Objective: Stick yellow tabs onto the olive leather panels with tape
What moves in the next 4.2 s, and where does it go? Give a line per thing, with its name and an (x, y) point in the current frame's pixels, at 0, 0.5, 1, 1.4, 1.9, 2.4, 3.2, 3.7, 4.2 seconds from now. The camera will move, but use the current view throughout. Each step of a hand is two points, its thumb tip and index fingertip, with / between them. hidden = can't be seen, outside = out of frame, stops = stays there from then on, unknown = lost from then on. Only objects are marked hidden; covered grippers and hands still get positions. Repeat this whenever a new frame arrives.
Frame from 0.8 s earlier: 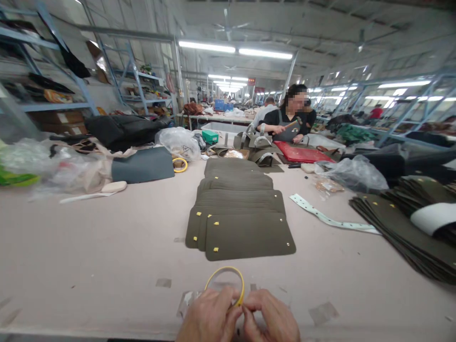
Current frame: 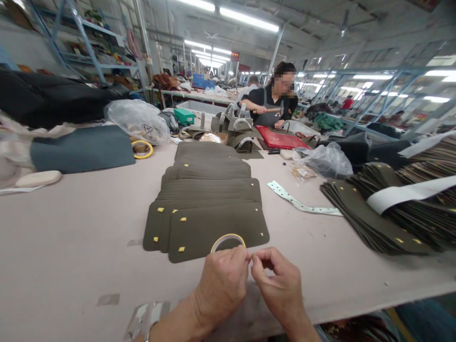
yellow tape roll: (228, 249) (224, 230) stops
left hand: (246, 259)/(250, 269) (236, 244)/(236, 248) stops
right hand: (255, 259)/(252, 263) (267, 232)/(267, 238) (264, 234)/(265, 234) (262, 232)/(262, 232) (259, 233)/(262, 227) (260, 235)/(264, 234) (259, 234)/(262, 236) (269, 231)/(268, 232) (263, 234)/(258, 235)

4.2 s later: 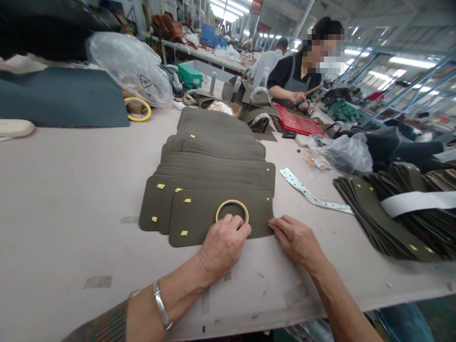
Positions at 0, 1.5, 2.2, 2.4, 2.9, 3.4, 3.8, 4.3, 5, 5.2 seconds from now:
yellow tape roll: (232, 215) (217, 218) (197, 233) (199, 234) (189, 243) (205, 282) (188, 293) (194, 287) (224, 249) (220, 246)
olive leather panel: (223, 216) (223, 216) (223, 216) (223, 216) (215, 238) (197, 275) stops
left hand: (243, 233)/(244, 237) (222, 237)/(227, 240) (203, 251)/(210, 250) (205, 253)/(213, 251) (199, 262)/(206, 261) (211, 304)/(221, 296) (205, 310)/(219, 272) (213, 317)/(224, 298) (245, 279)/(242, 280) (237, 275)/(235, 274)
right hand: (274, 226)/(267, 225) (262, 182)/(268, 175) (272, 184)/(268, 178) (270, 185)/(266, 178) (241, 216)/(238, 206) (259, 261)/(250, 251) (231, 317)/(219, 305) (231, 312)/(221, 319) (267, 251)/(265, 252) (261, 245)/(260, 250)

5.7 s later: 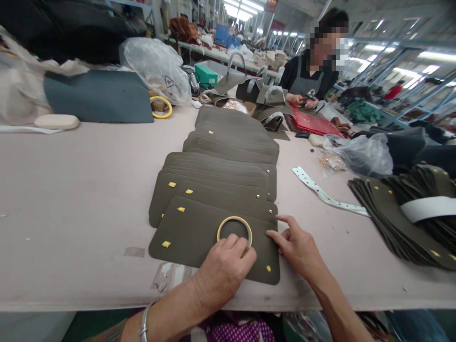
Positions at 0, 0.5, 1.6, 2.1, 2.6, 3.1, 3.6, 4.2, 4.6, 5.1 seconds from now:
yellow tape roll: (234, 233) (234, 233) (237, 256) (245, 251) (232, 238) (232, 237) (233, 238) (230, 240) (240, 257) (239, 252)
left hand: (249, 261)/(249, 260) (249, 260)/(248, 260) (250, 278)/(261, 258) (266, 286)/(263, 294) (246, 266)/(246, 266) (246, 266)/(245, 266) (245, 267)/(246, 267) (242, 265)/(253, 262) (254, 278)/(264, 253) (257, 270)/(256, 278)
right hand: (273, 232)/(273, 224) (271, 234)/(268, 237) (264, 280)/(252, 280) (272, 266)/(269, 276) (273, 241)/(270, 246) (272, 239)/(270, 231) (273, 242)/(270, 245) (272, 249)/(269, 254) (271, 279)/(263, 268) (273, 275)/(265, 280)

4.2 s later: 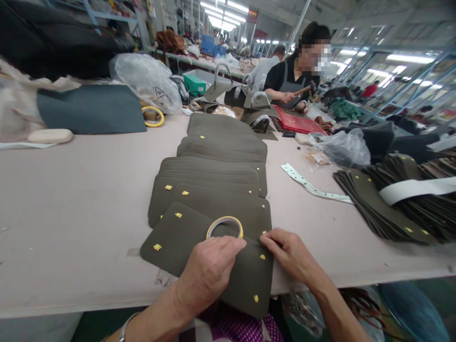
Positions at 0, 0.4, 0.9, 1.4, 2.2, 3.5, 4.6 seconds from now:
yellow tape roll: (225, 232) (235, 244) (234, 241) (231, 206) (229, 206) (213, 216) (197, 212)
olive leather panel: (208, 257) (208, 257) (208, 257) (208, 257) (208, 257) (204, 269) (199, 270)
olive leather panel: (222, 208) (222, 208) (222, 208) (222, 208) (222, 208) (219, 222) (209, 238)
olive leather panel: hidden hidden hidden (201, 191) (201, 191) (195, 198) (181, 214)
left hand: (237, 252)/(247, 248) (248, 262)/(255, 238) (251, 255)/(251, 263) (245, 223)/(244, 226) (242, 222)/(242, 225) (228, 229)/(230, 227) (219, 222)/(214, 222)
right hand: (265, 238)/(263, 243) (263, 260)/(255, 251) (265, 258)/(259, 262) (269, 209)/(268, 213) (262, 205)/(263, 203) (265, 212)/(262, 205) (235, 220)/(235, 207)

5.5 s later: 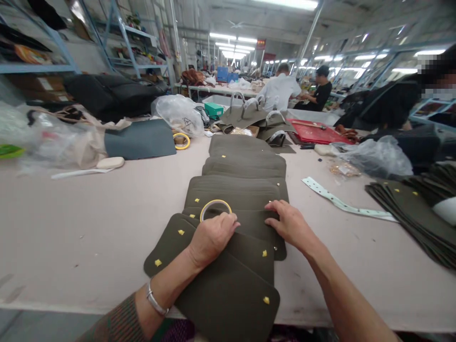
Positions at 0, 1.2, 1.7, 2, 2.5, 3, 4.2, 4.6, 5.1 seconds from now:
yellow tape roll: (216, 214) (249, 247) (246, 249) (238, 232) (233, 230) (233, 230) (243, 241) (247, 242) (255, 233)
olive leather panel: (224, 252) (225, 238) stops
olive leather panel: (224, 225) (233, 223) stops
left hand: (236, 223)/(234, 222) (264, 269)/(270, 253) (268, 277)/(266, 289) (256, 254)/(257, 256) (247, 251)/(247, 251) (247, 250)/(248, 251) (257, 256)/(264, 235) (262, 261)/(267, 260) (269, 248)/(269, 256)
right hand: (269, 219)/(266, 211) (276, 271)/(266, 274) (273, 273)/(271, 281) (285, 246)/(285, 252) (279, 244)/(278, 250) (285, 248)/(282, 248) (276, 261)/(267, 250) (275, 261)/(267, 266) (281, 234)/(281, 241)

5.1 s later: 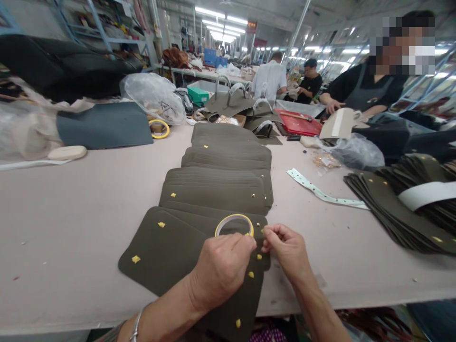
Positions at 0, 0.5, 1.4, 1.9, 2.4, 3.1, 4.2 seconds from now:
yellow tape roll: (234, 229) (223, 217) (217, 217) (223, 224) (227, 225) (232, 225) (222, 217)
olive leather panel: (192, 271) (192, 271) (192, 271) (195, 282) (190, 275) stops
olive leather panel: (215, 219) (215, 219) (215, 219) (215, 245) hidden hidden (218, 248)
left hand: (248, 245)/(248, 253) (239, 234)/(239, 236) (234, 227)/(239, 231) (237, 232)/(246, 217) (239, 239)/(248, 224) (246, 240)/(246, 248) (234, 231)/(237, 234)
right hand: (262, 229)/(262, 235) (259, 224)/(256, 228) (257, 226)/(255, 231) (261, 233)/(254, 229) (250, 239)/(242, 243) (253, 226)/(252, 232) (259, 217)/(260, 214)

